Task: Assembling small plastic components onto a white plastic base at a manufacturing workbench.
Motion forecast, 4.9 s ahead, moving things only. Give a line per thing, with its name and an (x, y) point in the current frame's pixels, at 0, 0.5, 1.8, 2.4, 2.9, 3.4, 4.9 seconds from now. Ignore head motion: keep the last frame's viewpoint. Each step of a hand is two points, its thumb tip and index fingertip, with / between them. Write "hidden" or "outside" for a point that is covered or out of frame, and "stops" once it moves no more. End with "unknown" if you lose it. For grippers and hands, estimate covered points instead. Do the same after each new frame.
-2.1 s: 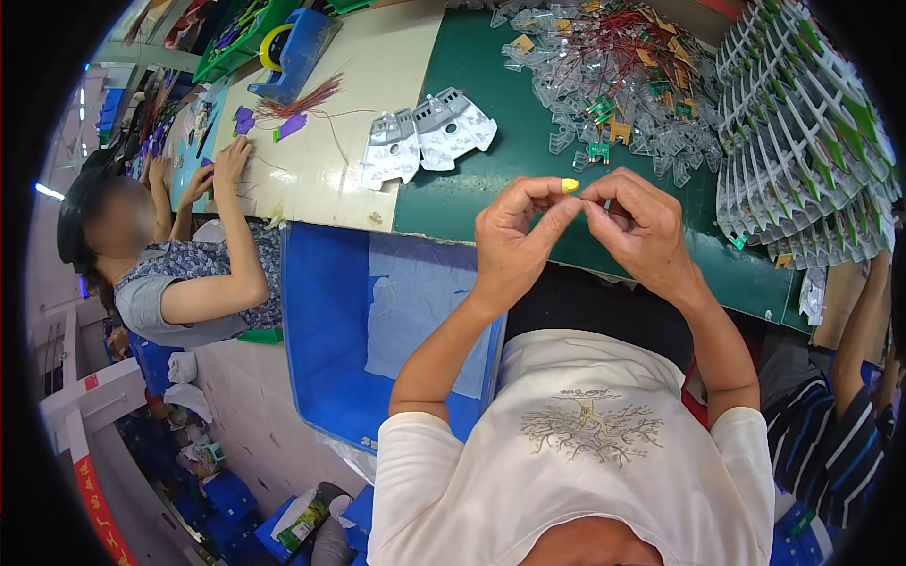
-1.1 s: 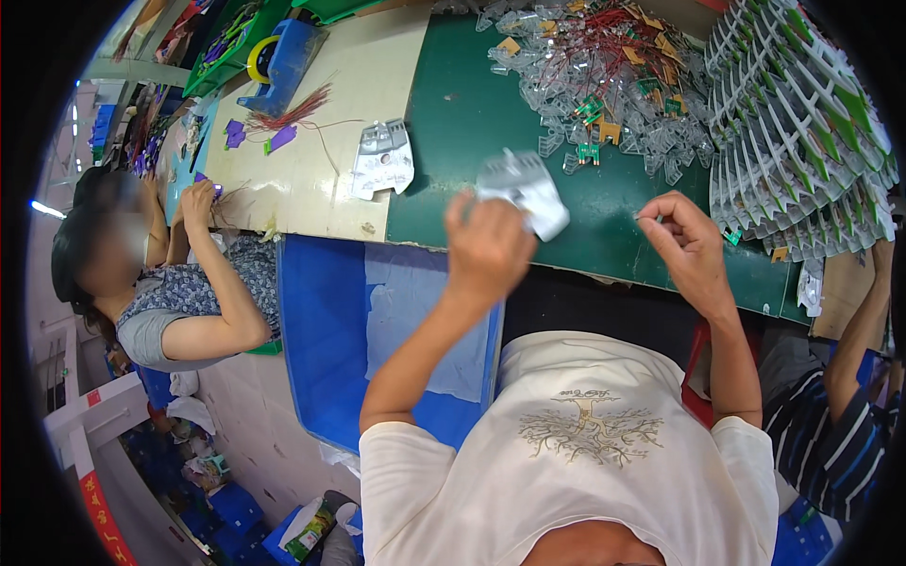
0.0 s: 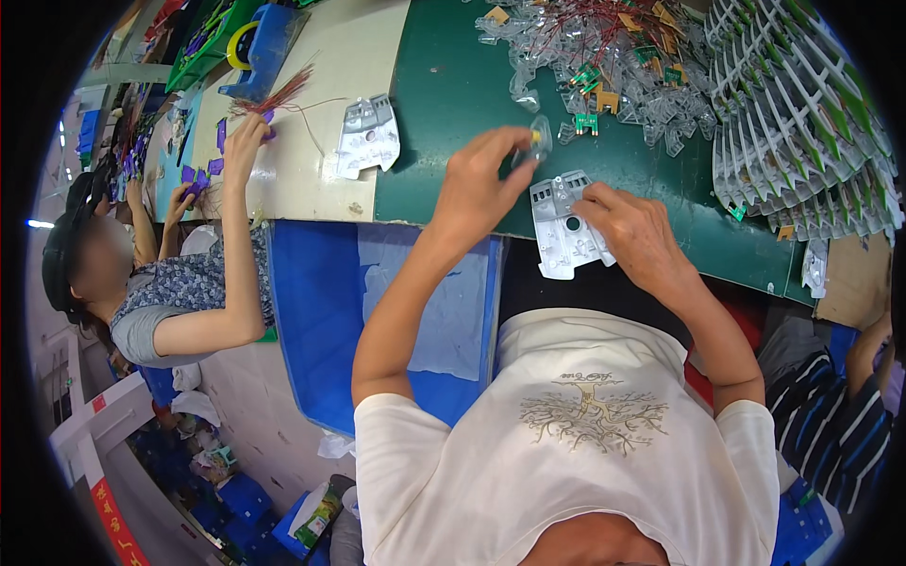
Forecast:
white plastic base: (569, 226) (575, 242) (576, 238) (584, 235) (814, 286) (820, 262) (820, 262)
clear plastic piece: (539, 139) (569, 186) (565, 193) (578, 193) hidden hidden hidden
small green circuit board with wired LED: (586, 125) (586, 125) (586, 125) (586, 125) (586, 125) (586, 125) (628, 263)
left hand: (531, 163)/(529, 141) (555, 229)/(565, 211) (560, 221)/(584, 174) (550, 214)/(575, 181) (562, 210)/(574, 194) (574, 216)/(583, 204) (597, 213)/(611, 213)
right hand: (602, 225)/(586, 211) (593, 214)/(591, 210) (608, 254)/(597, 241) (624, 244)/(630, 226) (813, 317)/(816, 312) (833, 305)/(835, 300) (615, 200)/(608, 189)

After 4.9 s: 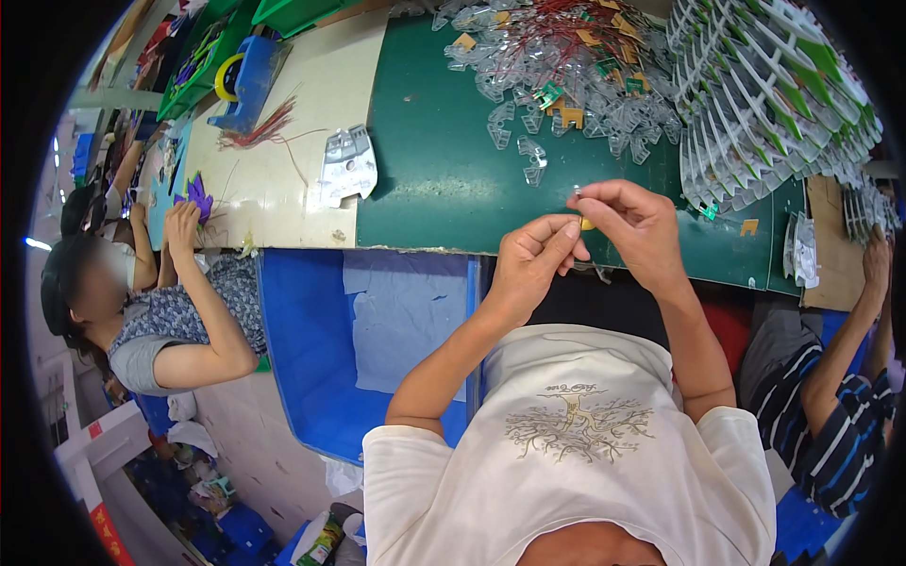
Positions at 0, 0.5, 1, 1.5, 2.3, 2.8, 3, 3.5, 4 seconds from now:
white plastic base: (347, 166) (347, 166) (347, 166) (356, 160) (567, 237) (577, 245) (578, 243) (586, 255) (587, 251)
clear plastic piece: (532, 160) (532, 160) (532, 160) (532, 160) (532, 160) (538, 181) (535, 195) (585, 210) (582, 209)
small green circuit board with wired LED: (602, 272) (584, 264) (579, 264) (626, 276) (661, 230) (672, 246) (674, 247) hidden hidden
left hand: (569, 226)/(583, 225) (574, 224)/(571, 205) (567, 249)/(570, 229) (384, 201)/(371, 167) (562, 275)/(567, 252) (511, 202)/(535, 177) (509, 233)/(532, 209) (562, 247)/(577, 230) (572, 244)/(579, 222)
right hand: (586, 211)/(579, 202) (590, 230)/(592, 225) (579, 251)/(576, 244) (607, 227)/(606, 224) (585, 241)/(590, 233) (607, 246)/(594, 233) (609, 247)/(597, 234) (605, 243)/(599, 231) (602, 262)/(611, 240)

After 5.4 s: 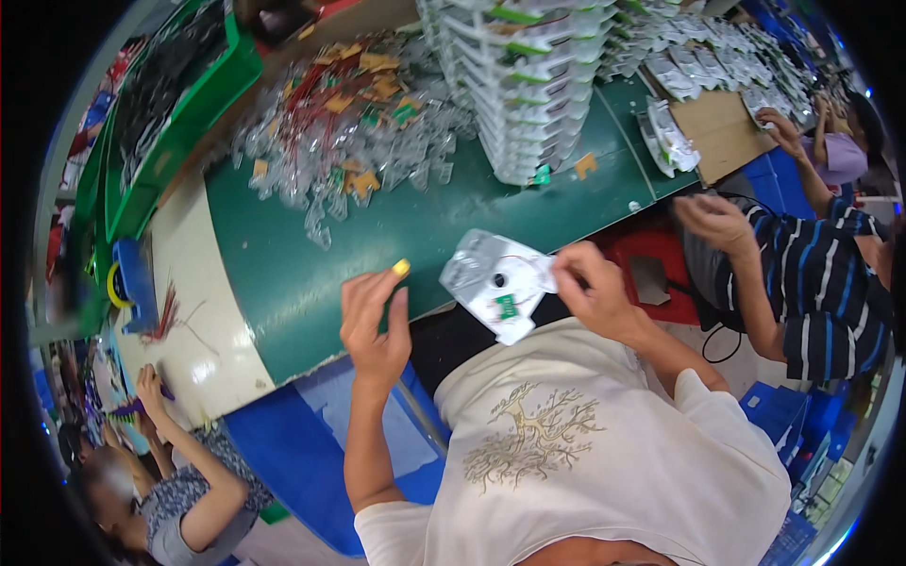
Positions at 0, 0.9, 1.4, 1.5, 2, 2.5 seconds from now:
white plastic base: (498, 284) (664, 159) (682, 148) (680, 146) hidden hidden
clear plastic piece: (471, 259) (657, 139) hidden hidden hidden hidden
small green circuit board with wired LED: (507, 306) (663, 169) hidden hidden hidden hidden
left hand: (401, 289)/(401, 267) (423, 283)/(424, 269) (430, 277)/(431, 266) (433, 280)/(434, 269) (413, 385)/(404, 377) (475, 454)/(441, 457)
right hand: (554, 272)/(556, 261) (692, 180)/(693, 175) (706, 175)/(710, 164) (691, 176)/(694, 160) (661, 166)/(655, 126) (454, 256)/(436, 243)

